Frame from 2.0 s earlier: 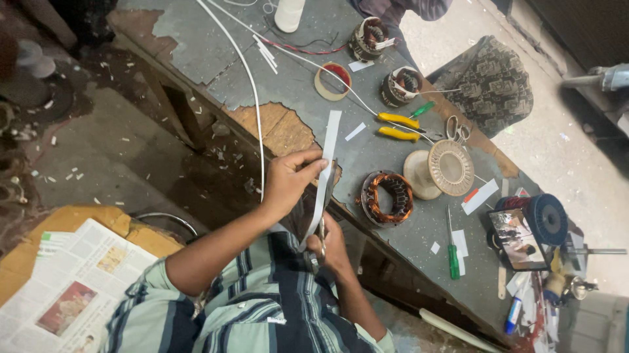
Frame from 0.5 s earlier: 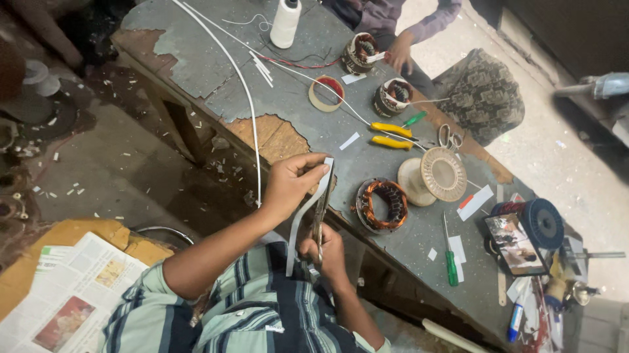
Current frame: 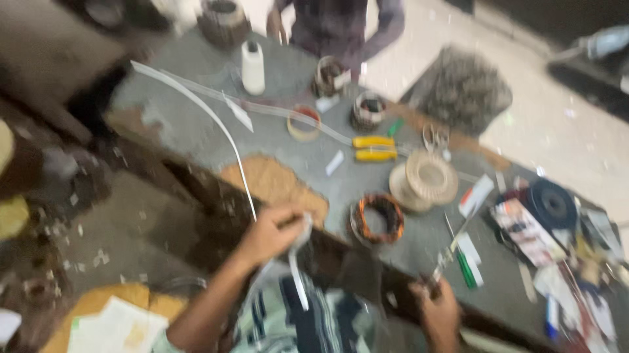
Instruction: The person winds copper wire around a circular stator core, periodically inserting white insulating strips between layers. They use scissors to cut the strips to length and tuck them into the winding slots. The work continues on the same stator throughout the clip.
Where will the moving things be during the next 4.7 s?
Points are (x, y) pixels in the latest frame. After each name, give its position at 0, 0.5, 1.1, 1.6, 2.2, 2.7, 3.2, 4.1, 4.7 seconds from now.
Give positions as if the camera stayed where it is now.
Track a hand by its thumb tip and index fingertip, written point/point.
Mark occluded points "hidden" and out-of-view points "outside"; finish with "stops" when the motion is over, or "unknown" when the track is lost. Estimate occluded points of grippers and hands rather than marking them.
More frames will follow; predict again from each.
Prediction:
white insulating strip: (295, 260) (327, 294) (352, 284) (400, 320) (394, 241) (382, 220) (380, 222) (376, 254) hidden
copper-wound stator ring: (377, 220) (377, 220) (377, 220) (376, 233) (362, 233) (365, 230) (359, 229) (372, 228) (369, 240)
left hand: (306, 224)/(314, 213) (329, 287)/(335, 283) (346, 283)/(353, 275) (364, 216)/(373, 201) (356, 216)/(363, 207) (359, 210)/(366, 204) (361, 216)/(375, 208) (382, 243)/(391, 214) (359, 227)/(358, 215)
right hand: (415, 284)/(422, 282) (429, 291)/(433, 280) (359, 290)/(352, 279) (423, 277)/(421, 271) (402, 249)/(401, 251) (389, 223)/(391, 224) (381, 225)/(386, 222) (377, 258)/(381, 249) (386, 256)/(386, 236)

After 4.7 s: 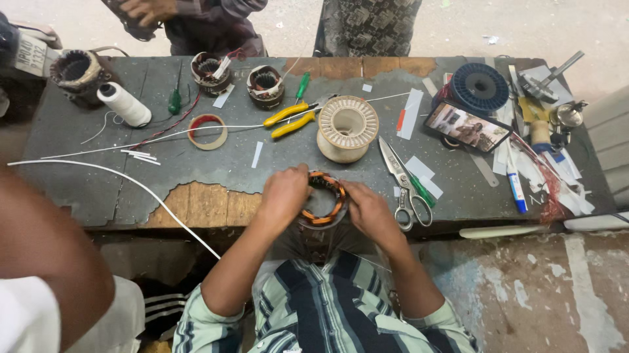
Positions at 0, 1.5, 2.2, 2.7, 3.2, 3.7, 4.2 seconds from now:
white insulating strip: hidden (343, 204) (353, 227) (348, 193) (343, 185) (352, 210) hidden
left hand: (312, 188)/(305, 178) (337, 203)/(333, 176) (319, 170)/(321, 168) (323, 186)/(335, 173) (318, 181)/(333, 172) (342, 215)/(338, 179) (345, 207)/(348, 182)
right hand: (352, 201)/(342, 183) (346, 205)/(351, 201) (345, 209)/(348, 194) (355, 197)/(349, 187) (357, 184)/(351, 181) (359, 201)/(360, 196) (348, 228)/(354, 225)

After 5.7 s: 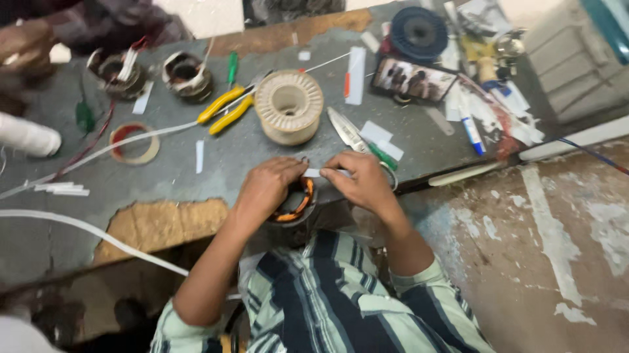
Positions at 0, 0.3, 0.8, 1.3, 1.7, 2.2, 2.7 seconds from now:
white insulating strip: (314, 173) (312, 183) (311, 201) (313, 204) (315, 207) (316, 186) (310, 186)
left hand: (290, 178)/(303, 162) (286, 177)/(303, 165) (306, 200)/(306, 168) (305, 204)/(314, 176) (292, 170)/(304, 156) (286, 183)/(307, 163) (291, 178)/(306, 167)
right hand: (325, 172)/(328, 169) (320, 192)/(322, 187) (317, 203)/(319, 196) (310, 221)/(316, 214) (315, 222)/(321, 215) (321, 193)/(326, 189) (315, 195)/(320, 193)

